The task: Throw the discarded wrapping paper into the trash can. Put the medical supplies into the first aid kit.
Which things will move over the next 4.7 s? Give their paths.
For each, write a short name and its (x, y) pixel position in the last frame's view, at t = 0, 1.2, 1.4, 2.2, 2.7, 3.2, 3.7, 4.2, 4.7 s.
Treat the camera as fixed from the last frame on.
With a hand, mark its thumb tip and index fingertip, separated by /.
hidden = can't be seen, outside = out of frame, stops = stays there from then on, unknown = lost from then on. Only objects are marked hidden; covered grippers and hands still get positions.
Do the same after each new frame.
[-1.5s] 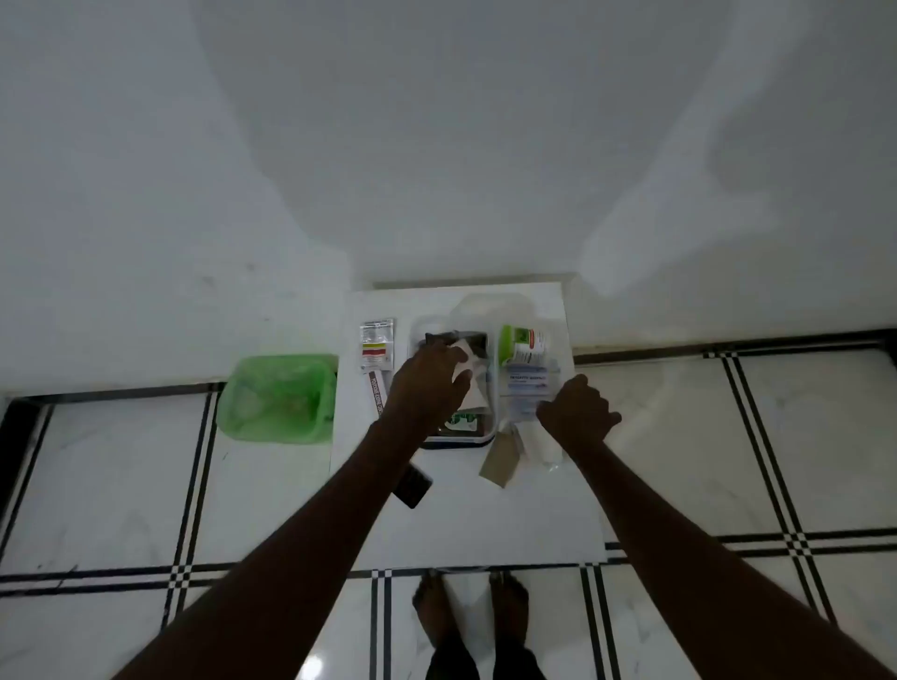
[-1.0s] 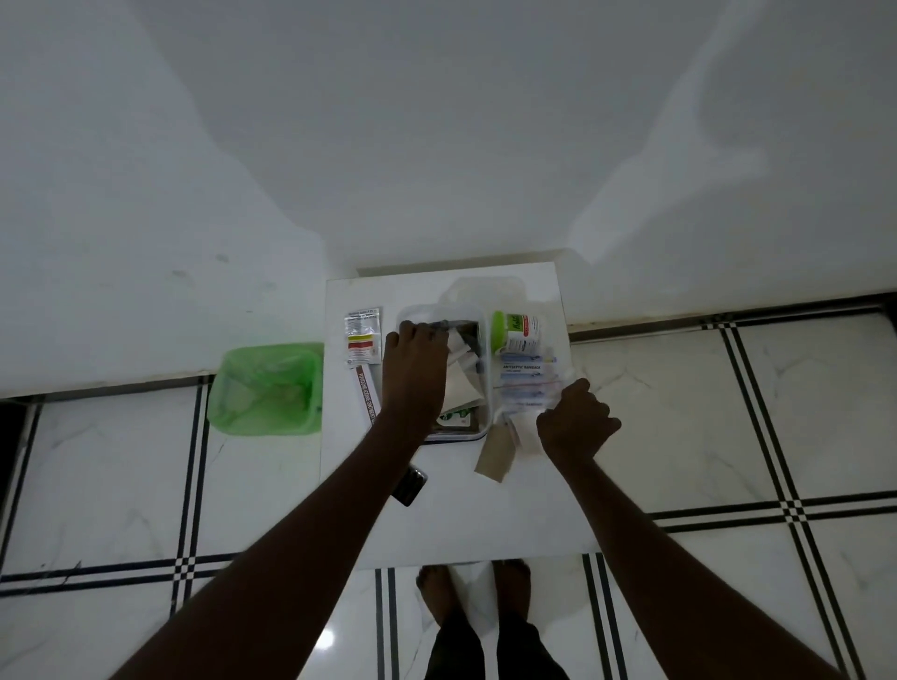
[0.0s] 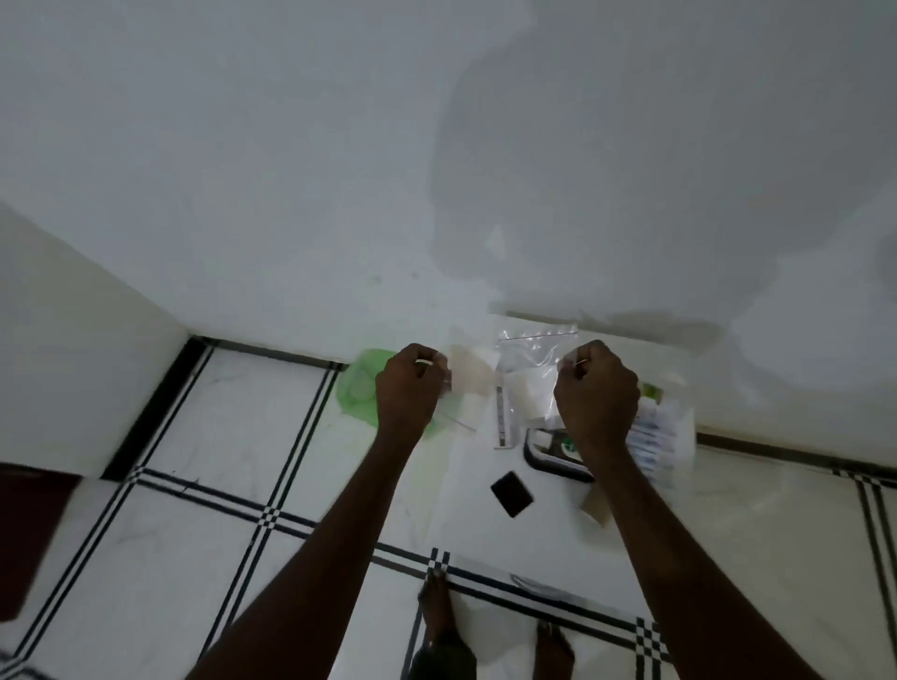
beige wrapping paper: (469, 373) (384, 392) stops
clear plastic wrapper: (535, 379) (402, 394) stops
tan bandage roll: (596, 505) (596, 505) (596, 505) (596, 505) (603, 493) (615, 459) (560, 418) stops
small dark blister pack: (512, 494) (512, 494) (512, 494) (512, 494) (512, 494) (517, 493) (519, 489) (548, 376) hidden
left hand: (438, 359)/(443, 365) (353, 401)/(354, 400) (348, 380)/(351, 380) (512, 371)/(529, 376) (551, 475)/(563, 490) (510, 507)/(516, 480) (519, 490)/(515, 477) (537, 385)/(536, 383) (545, 391)/(559, 383)
right hand: (572, 363)/(570, 364) (387, 392)/(389, 397) (381, 377)/(379, 381) (572, 377)/(563, 377) (586, 491)/(627, 489) (603, 469)/(634, 446) (569, 438)/(566, 402) (568, 429)/(572, 413) (566, 443)/(568, 419)

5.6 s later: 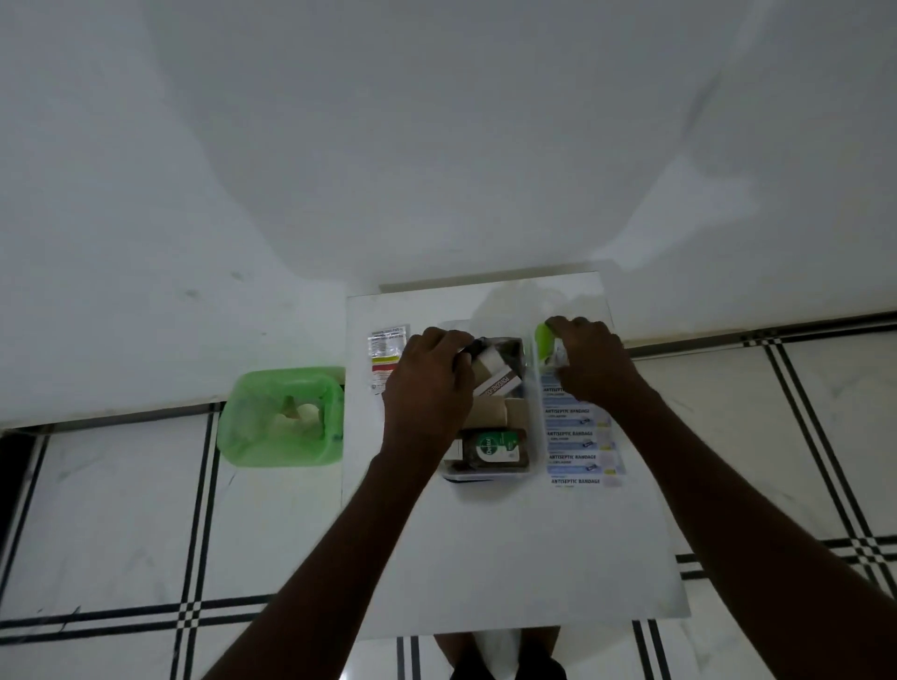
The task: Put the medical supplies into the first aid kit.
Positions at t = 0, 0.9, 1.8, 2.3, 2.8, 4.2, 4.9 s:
white bottle with green cap: (559, 345) (472, 371) (483, 369) (475, 368) (475, 368) (475, 368) hidden
slim white box with red stripe: hidden (382, 414) (518, 381) (506, 395) (495, 385) stops
silver medicine strip with red and yellow bands: (387, 355) (387, 355) (387, 355) (387, 355) (387, 355) (489, 443) hidden
sheet of antiseptic bandages: (580, 432) (580, 432) (580, 432) (580, 432) (566, 431) (564, 394) (443, 416)
left hand: (459, 355)/(469, 341) (414, 416)/(376, 391) (463, 403)/(468, 371) (462, 424)/(462, 376) (447, 391)/(445, 354) (466, 413)/(467, 396) (452, 374)/(423, 337)
right hand: (555, 376)/(554, 331) (464, 393)/(471, 333) (516, 348)/(540, 336) (524, 408)/(533, 356) (574, 399)/(596, 378) (603, 346)/(613, 340) (494, 389)/(517, 353)

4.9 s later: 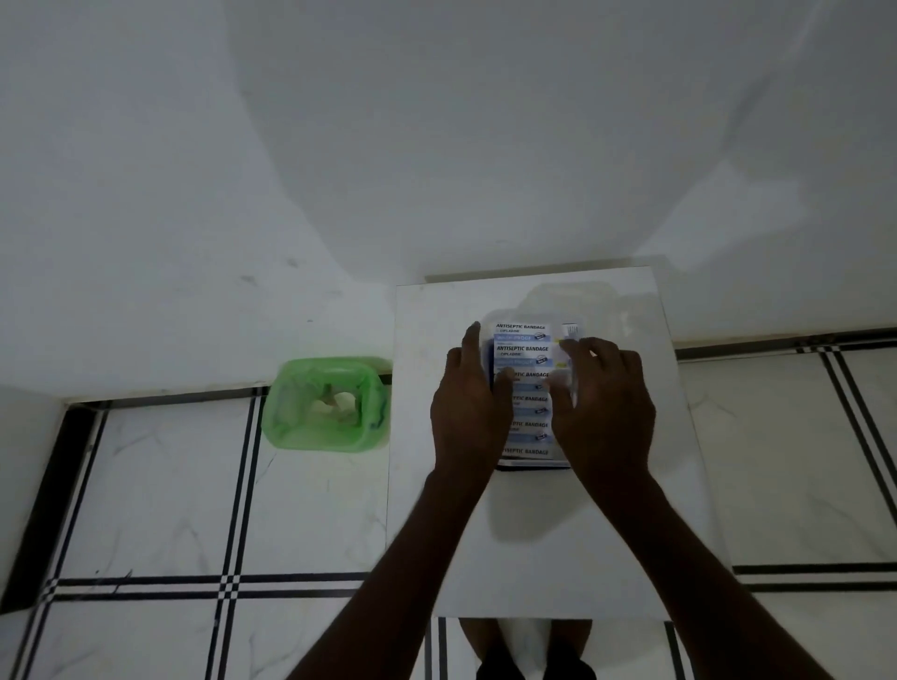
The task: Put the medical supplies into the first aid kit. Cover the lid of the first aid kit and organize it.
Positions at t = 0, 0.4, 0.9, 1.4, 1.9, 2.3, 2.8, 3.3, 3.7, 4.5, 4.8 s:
sheet of antiseptic bandages: (530, 390) (499, 389) (499, 389) (499, 389) hidden hidden hidden hidden hidden hidden hidden
dark lid with first aid label: (533, 467) (546, 468) (603, 365) (563, 363) (545, 363) (539, 371) stops
clear plastic first aid box: (534, 390) (531, 388) (491, 390) (499, 381) (499, 381) (535, 381) (541, 379) stops
left hand: (508, 362)/(478, 325) (473, 370)/(477, 368) (444, 376)/(444, 374) (466, 347)/(471, 353) (492, 344)/(477, 325) (485, 357)/(476, 342) (494, 356)/(479, 351) (492, 308)/(477, 325) (488, 307)/(481, 327) (506, 429)/(494, 427) (519, 439)/(495, 423)
right hand: (549, 379)/(573, 343) (593, 411)/(597, 412) (630, 370)/(639, 354) (500, 391)/(517, 370) (586, 357)/(590, 351) (578, 373)/(584, 364) (576, 357)/(591, 366) (561, 303)/(572, 316) (566, 299)/(574, 321) (590, 421)/(592, 427) (576, 417)/(589, 415)

